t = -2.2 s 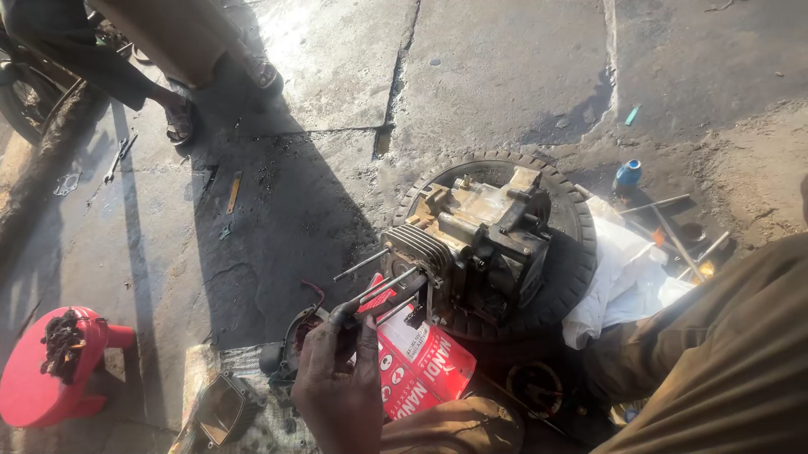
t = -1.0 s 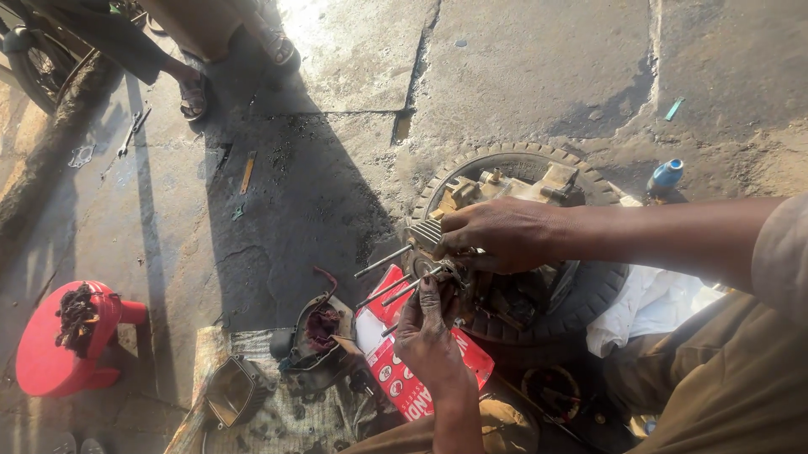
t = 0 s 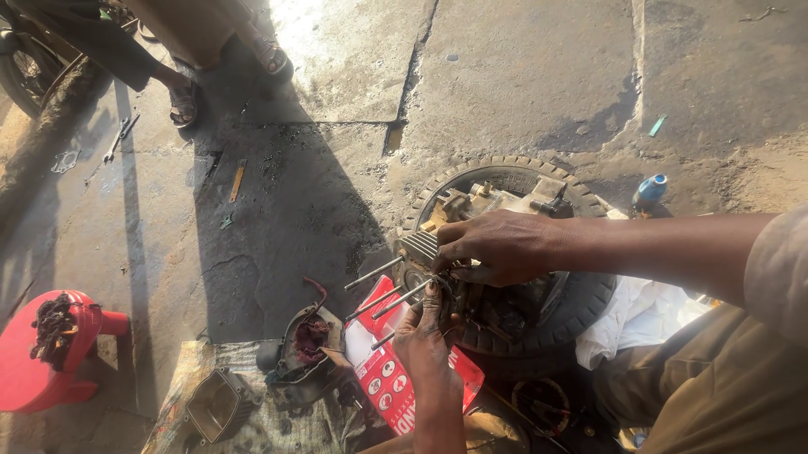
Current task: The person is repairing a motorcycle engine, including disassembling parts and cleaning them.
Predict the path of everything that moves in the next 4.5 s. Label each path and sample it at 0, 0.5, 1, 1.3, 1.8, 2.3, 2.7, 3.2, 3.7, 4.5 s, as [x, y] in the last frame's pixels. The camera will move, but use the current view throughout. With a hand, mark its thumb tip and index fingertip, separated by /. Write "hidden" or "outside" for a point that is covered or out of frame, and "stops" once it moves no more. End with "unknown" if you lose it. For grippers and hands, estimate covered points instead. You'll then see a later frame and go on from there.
metal timing chain: hidden [432, 317] [414, 327] [420, 327] [419, 306] [415, 303] [411, 304] [414, 297] stops
left hand: [432, 291]/[440, 296] [438, 340]/[408, 316] [409, 336]/[399, 337] [405, 339]/[414, 353] [407, 319]/[424, 322] [424, 310]/[406, 326] [419, 318]/[416, 324] [422, 316]/[427, 320] [424, 314]/[421, 322] [430, 303]/[424, 305]
right hand: [458, 282]/[436, 272] [474, 312]/[481, 299] [465, 321]/[470, 313] [441, 310]/[397, 271] [381, 230]/[384, 218] [408, 217]/[418, 204] [416, 226]/[430, 217] [413, 231]/[432, 223] [423, 239]/[434, 221] [367, 229]/[390, 224]

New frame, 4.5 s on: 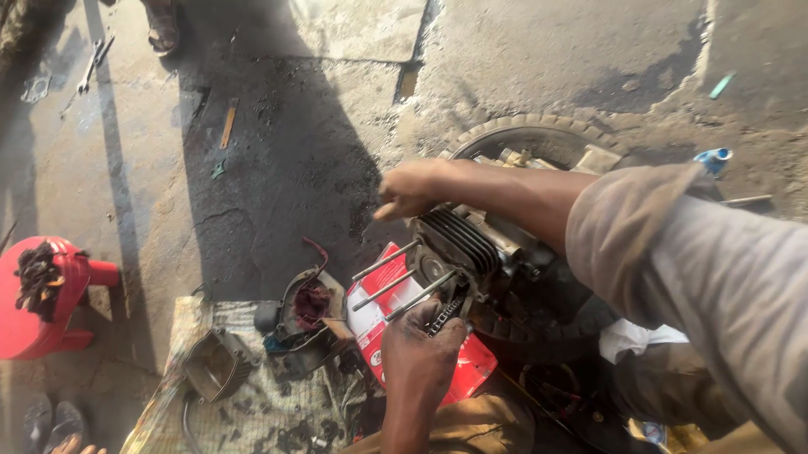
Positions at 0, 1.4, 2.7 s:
right hand: [378, 220]/[404, 213] [430, 217]/[447, 204] [435, 214]/[449, 203]

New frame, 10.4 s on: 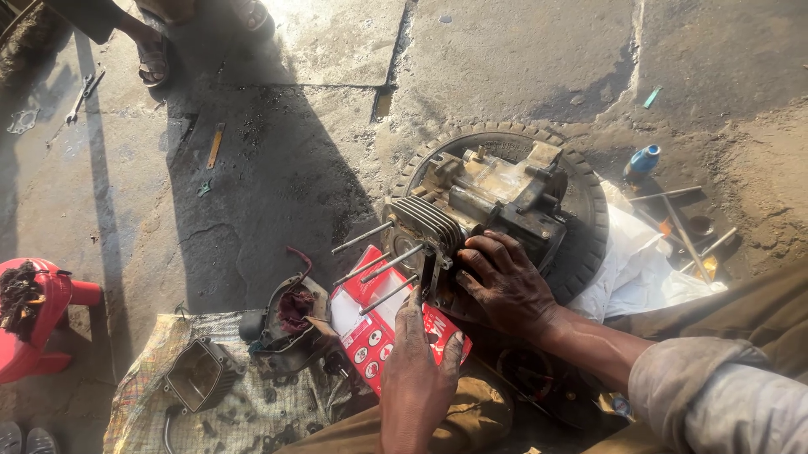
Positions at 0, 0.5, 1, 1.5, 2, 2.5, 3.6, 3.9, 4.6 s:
left hand: [459, 337]/[405, 293] [460, 337]/[412, 293] [458, 339]/[410, 289] [457, 339]/[408, 290] [457, 340]/[410, 291] [446, 324]/[424, 285] [433, 289]/[426, 288] [456, 272]/[456, 281] [425, 271]/[437, 265]
right hand: [465, 286]/[462, 271] [465, 286]/[463, 272] [465, 288]/[462, 272] [463, 291]/[460, 273] [464, 289]/[460, 272] [463, 215]/[467, 207] [486, 225]/[483, 229] [487, 265]/[476, 251] [507, 155]/[507, 178]

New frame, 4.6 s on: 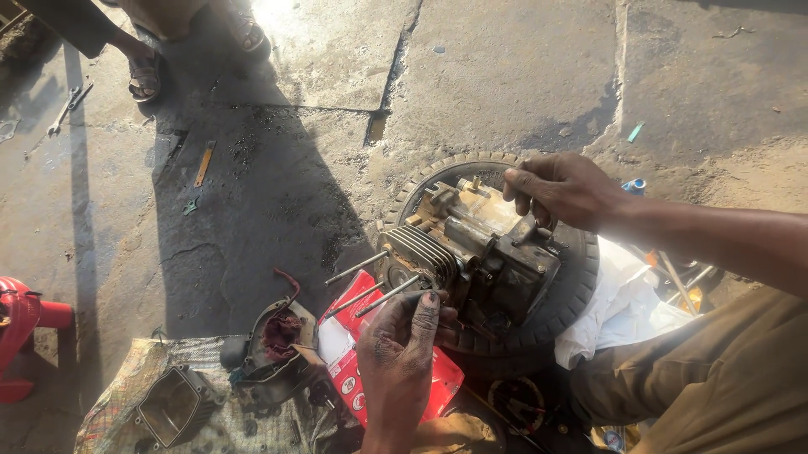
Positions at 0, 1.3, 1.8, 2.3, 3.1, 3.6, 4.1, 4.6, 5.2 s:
left hand: [431, 299]/[442, 293] [442, 295]/[449, 285] [433, 295]/[443, 288] [427, 297]/[438, 291] [403, 298]/[413, 287] [410, 297]/[421, 287] [423, 301]/[431, 292] [423, 303]/[431, 293] [417, 302]/[423, 293]
right hand: [511, 182]/[510, 204] [473, 261]/[468, 271] [482, 241]/[479, 255] [484, 233]/[468, 241] [489, 224]/[477, 233] [489, 234]/[481, 245] [515, 251]/[501, 249] [517, 243]/[505, 243] [514, 244]/[505, 242]

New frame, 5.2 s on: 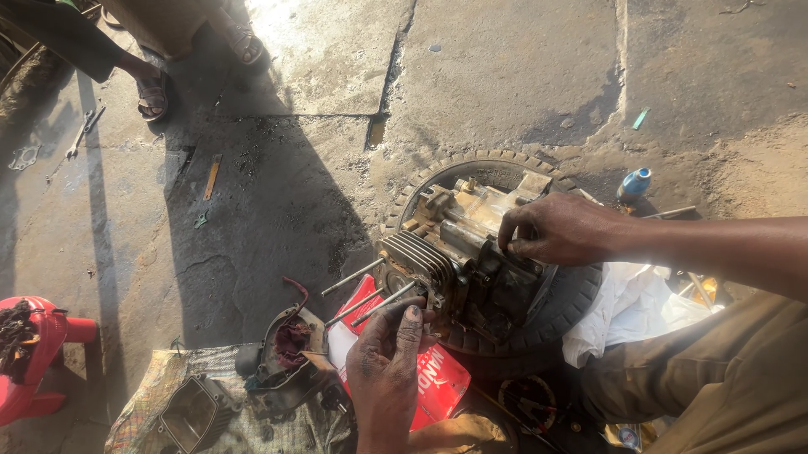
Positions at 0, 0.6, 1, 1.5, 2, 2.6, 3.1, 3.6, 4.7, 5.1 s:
left hand: [413, 312]/[420, 301] [420, 316]/[425, 303] [420, 316]/[417, 301] [415, 291]/[425, 305] [415, 294]/[426, 299] [413, 297]/[421, 296] [408, 300]/[420, 303] [387, 314]/[397, 305] [397, 330]/[386, 299] [390, 347]/[370, 312]

